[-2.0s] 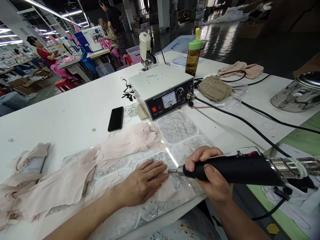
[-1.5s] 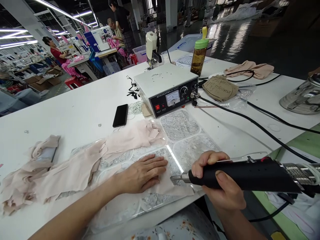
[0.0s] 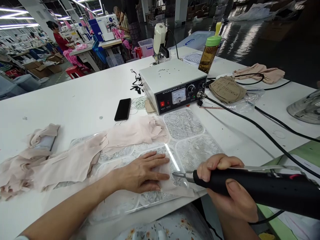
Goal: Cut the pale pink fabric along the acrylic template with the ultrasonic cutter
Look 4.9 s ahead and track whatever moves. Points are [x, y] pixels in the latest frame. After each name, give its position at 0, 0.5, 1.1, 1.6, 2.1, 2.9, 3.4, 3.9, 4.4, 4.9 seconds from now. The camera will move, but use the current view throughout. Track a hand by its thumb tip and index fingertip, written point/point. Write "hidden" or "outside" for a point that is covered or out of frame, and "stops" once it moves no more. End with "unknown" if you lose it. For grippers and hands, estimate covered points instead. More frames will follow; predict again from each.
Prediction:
black handheld ultrasonic cutter: [260, 187] [249, 184] [253, 183] [250, 184] [268, 189] [263, 208] [263, 210] [263, 213] [263, 214] [262, 215]
pale pink fabric piece: [122, 190] [122, 190] [123, 190] [123, 191] [122, 188] [116, 188] [118, 185] stops
left hand: [159, 191]/[169, 179] [160, 191]/[169, 179] [160, 190]/[169, 178] [159, 189]/[169, 178] [155, 180]/[165, 172] [158, 193]/[165, 182] [160, 198]/[168, 186] [160, 198]/[168, 184] [160, 198]/[168, 184] [163, 202]/[172, 184]
right hand: [229, 177]/[222, 169] [220, 172]/[215, 166] [219, 171]/[215, 166] [220, 176]/[214, 168] [239, 180]/[229, 173] [241, 197]/[231, 189] [245, 204]/[233, 193] [251, 213]/[238, 200] [247, 213]/[236, 200] [244, 213]/[234, 201]

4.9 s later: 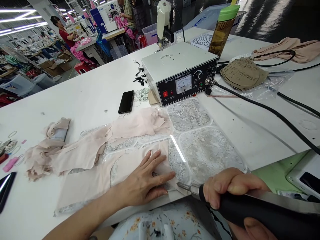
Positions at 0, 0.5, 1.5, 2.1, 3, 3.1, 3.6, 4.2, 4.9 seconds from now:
black handheld ultrasonic cutter: [270, 215] [270, 217] [265, 218] [269, 219] [271, 219] [271, 219] [268, 218] [265, 217] [258, 213]
left hand: [164, 191]/[173, 175] [164, 201]/[172, 178] [166, 179]/[167, 171] [173, 178]/[167, 170] [170, 178]/[165, 173] [169, 177]/[165, 173] [169, 178]/[169, 172] [170, 180]/[169, 176] [171, 186]/[167, 179]
right hand: [248, 211]/[237, 197] [251, 217]/[241, 201] [246, 222]/[236, 203] [245, 218]/[237, 201] [254, 224]/[242, 205] [254, 225]/[243, 205] [245, 221]/[237, 202] [253, 226]/[240, 202] [248, 226]/[233, 201]

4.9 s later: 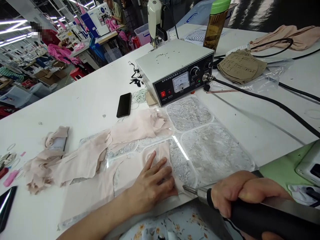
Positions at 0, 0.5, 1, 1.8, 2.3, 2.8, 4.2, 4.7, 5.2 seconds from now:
black handheld ultrasonic cutter: [278, 220] [254, 212] [247, 209] [253, 209] [251, 201] hidden hidden [216, 169] [216, 169]
pale pink fabric piece: [125, 180] [120, 180] [120, 180] [119, 180] [119, 179] [119, 180] [125, 178] [129, 178] [108, 223]
left hand: [177, 190]/[172, 182] [177, 193]/[172, 184] [177, 194]/[172, 184] [177, 194]/[172, 184] [177, 195]/[172, 183] [177, 194]/[172, 184] [150, 191]/[153, 181] [153, 185]/[153, 188] [95, 218]/[104, 209]
right hand: [268, 235]/[247, 206] [242, 218]/[234, 199] [224, 203]/[222, 199] [215, 194]/[214, 188] [213, 185]/[213, 180] unknown

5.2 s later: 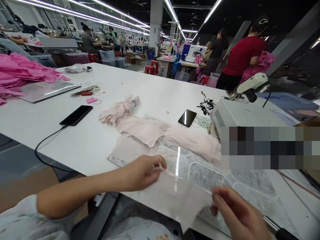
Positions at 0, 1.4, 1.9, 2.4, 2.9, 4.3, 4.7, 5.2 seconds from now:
pale pink fabric piece: [162, 183] [147, 132] [146, 133] [146, 134] [145, 136] [137, 131] [140, 127] [139, 125]
left hand: [157, 171]/[163, 172] [131, 120]/[132, 124] [145, 123]/[148, 120] [148, 125]/[150, 123] [151, 128]/[154, 124] [153, 120]/[150, 126] [143, 116]/[142, 118] [180, 138]/[181, 137]
right hand: [204, 185]/[202, 191] [163, 127]/[164, 129] [163, 133]/[164, 129] [162, 127]/[164, 123] [161, 129]/[162, 126] [151, 126]/[152, 116] [164, 120]/[166, 118] [197, 144]/[200, 141]

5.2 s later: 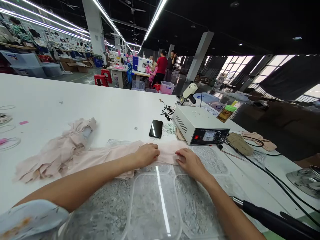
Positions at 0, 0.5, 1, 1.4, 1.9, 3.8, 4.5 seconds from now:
black handheld ultrasonic cutter: [273, 221] [273, 221] [273, 221] [273, 221] [273, 221] [282, 226] [265, 200]
pale pink fabric piece: [167, 152] [171, 155] [160, 209] [156, 214] [158, 209] [164, 203] [162, 200]
left hand: [158, 157]/[159, 155] [163, 153]/[162, 156] [130, 207]/[130, 222] [162, 216]/[171, 208] [158, 215]/[172, 208] [175, 206]/[185, 196] [176, 205]/[184, 196]
right hand: [174, 157]/[175, 152] [173, 160]/[174, 154] [202, 217]/[190, 217] [194, 197]/[185, 188] [180, 187]/[174, 183] [279, 221]/[280, 207] [265, 192]/[254, 187]

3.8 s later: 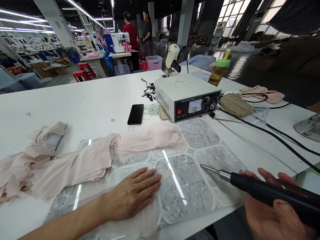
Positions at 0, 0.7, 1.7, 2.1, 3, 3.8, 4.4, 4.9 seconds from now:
black handheld ultrasonic cutter: [275, 196] [242, 176] [225, 170] [224, 168] [217, 171] [220, 170] [209, 171] [202, 169]
left hand: [151, 198]/[162, 184] [152, 197]/[162, 185] [152, 198]/[163, 186] [152, 198]/[162, 186] [152, 198]/[160, 190] stops
right hand: [270, 194]/[274, 175] [248, 170]/[234, 164] [220, 167]/[213, 164] [220, 165]/[212, 159] [211, 168]/[206, 161] [216, 167]/[209, 160] [207, 169]/[201, 161] [198, 166]/[193, 162]

